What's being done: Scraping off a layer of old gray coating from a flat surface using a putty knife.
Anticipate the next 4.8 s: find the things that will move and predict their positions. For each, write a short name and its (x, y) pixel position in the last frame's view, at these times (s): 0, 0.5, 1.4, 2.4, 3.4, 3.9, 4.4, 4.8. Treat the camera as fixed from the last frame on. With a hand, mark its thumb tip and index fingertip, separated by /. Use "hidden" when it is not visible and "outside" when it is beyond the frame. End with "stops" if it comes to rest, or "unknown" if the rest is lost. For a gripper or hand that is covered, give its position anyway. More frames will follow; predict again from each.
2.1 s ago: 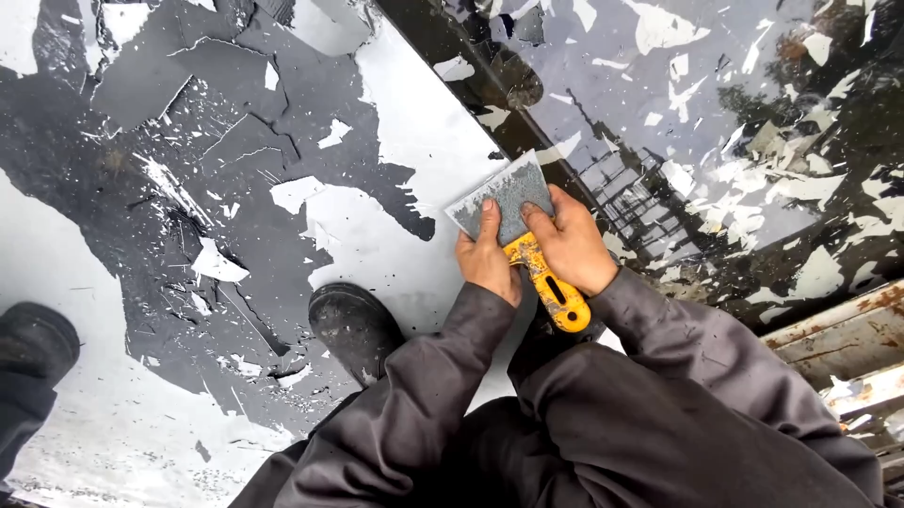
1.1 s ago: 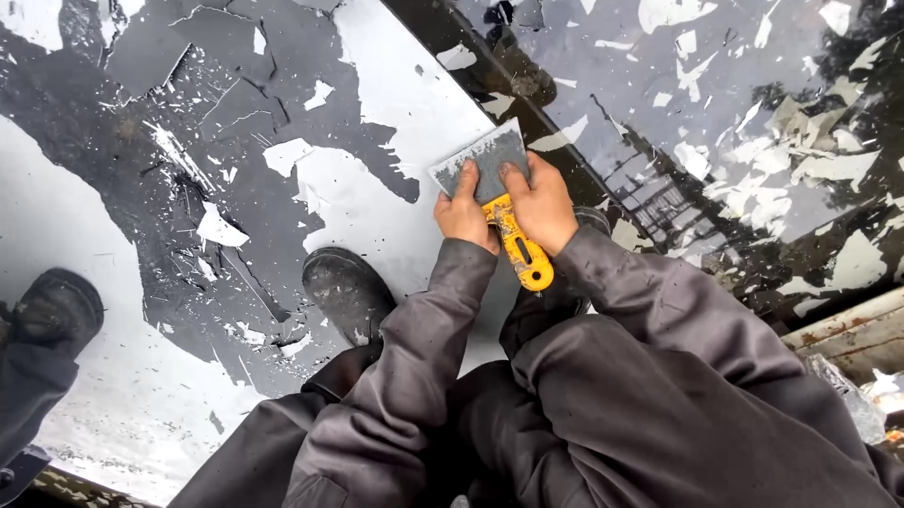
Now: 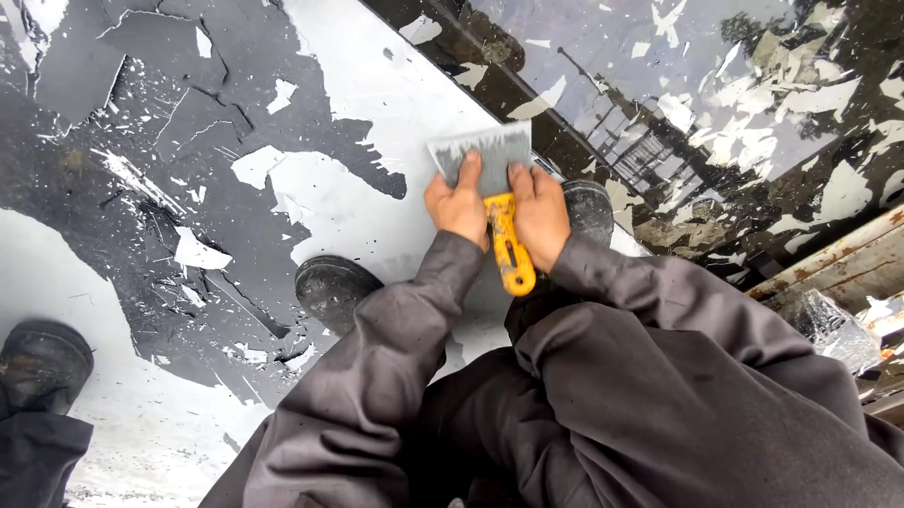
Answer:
putty knife with yellow handle: (494, 200) (471, 228) (369, 119) (357, 105) (355, 92) (352, 93) (366, 100) (419, 101)
left hand: (472, 154)/(473, 150) (464, 185)/(469, 184) (330, 134)/(369, 135) (319, 112)/(344, 125) (320, 95)/(342, 100) (312, 98)/(338, 109) (337, 114)/(358, 112) (380, 157)/(406, 159)
right hand: (515, 166)/(504, 176) (492, 220)/(485, 225) (394, 129)/(394, 122) (374, 116)/(383, 123) (379, 99)/(386, 109) (378, 106)/(383, 112) (392, 109)/(400, 114) (445, 126)/(453, 122)

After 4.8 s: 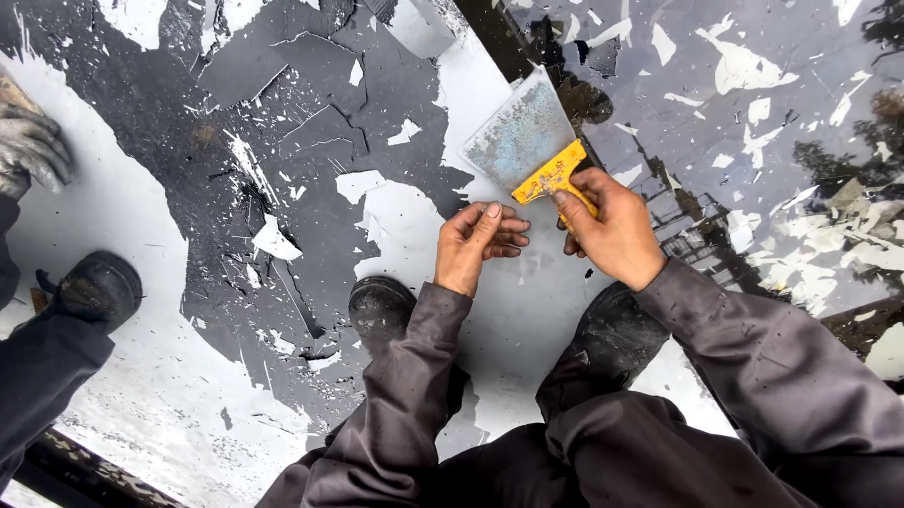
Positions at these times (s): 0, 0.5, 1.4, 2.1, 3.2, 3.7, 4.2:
putty knife with yellow handle: (545, 167) (546, 161) (464, 146) (468, 147) (544, 210) (530, 143) (496, 125)
left hand: (492, 206)/(511, 212) (500, 201)/(517, 201) (409, 144)/(424, 151) (412, 58)/(406, 70) (627, 195)/(605, 210) (489, 212)/(494, 212) (413, 173)/(405, 166)
right hand: (564, 197)/(569, 193) (536, 193)/(546, 176) (456, 168)/(452, 168) (452, 173)/(454, 167) (544, 255)/(546, 235) (522, 170)/(532, 168) (488, 157)/(495, 149)

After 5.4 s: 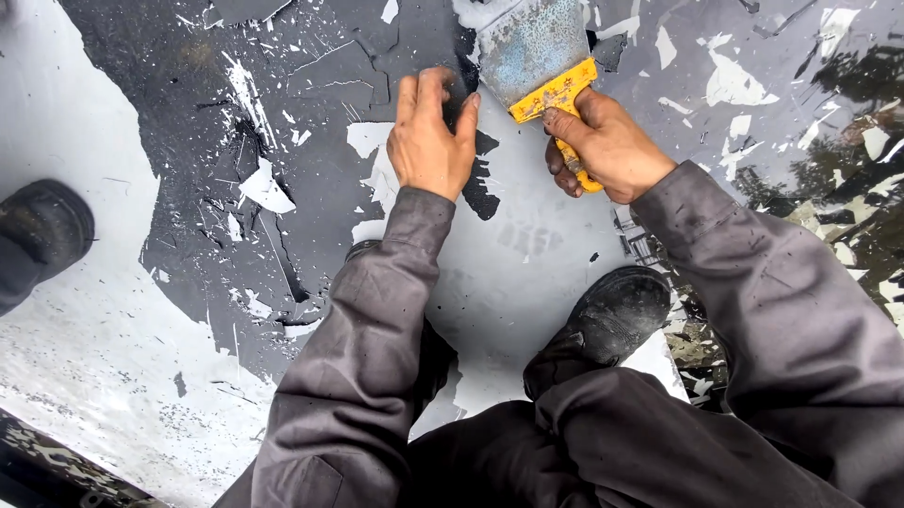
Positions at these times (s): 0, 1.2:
putty knife with yellow handle: (551, 87) (525, 131)
gray coating flake: (460, 80) (633, 84)
left hand: (474, 98)/(449, 77) (612, 145)/(595, 142)
right hand: (547, 115)/(541, 119) (519, 152)/(522, 156)

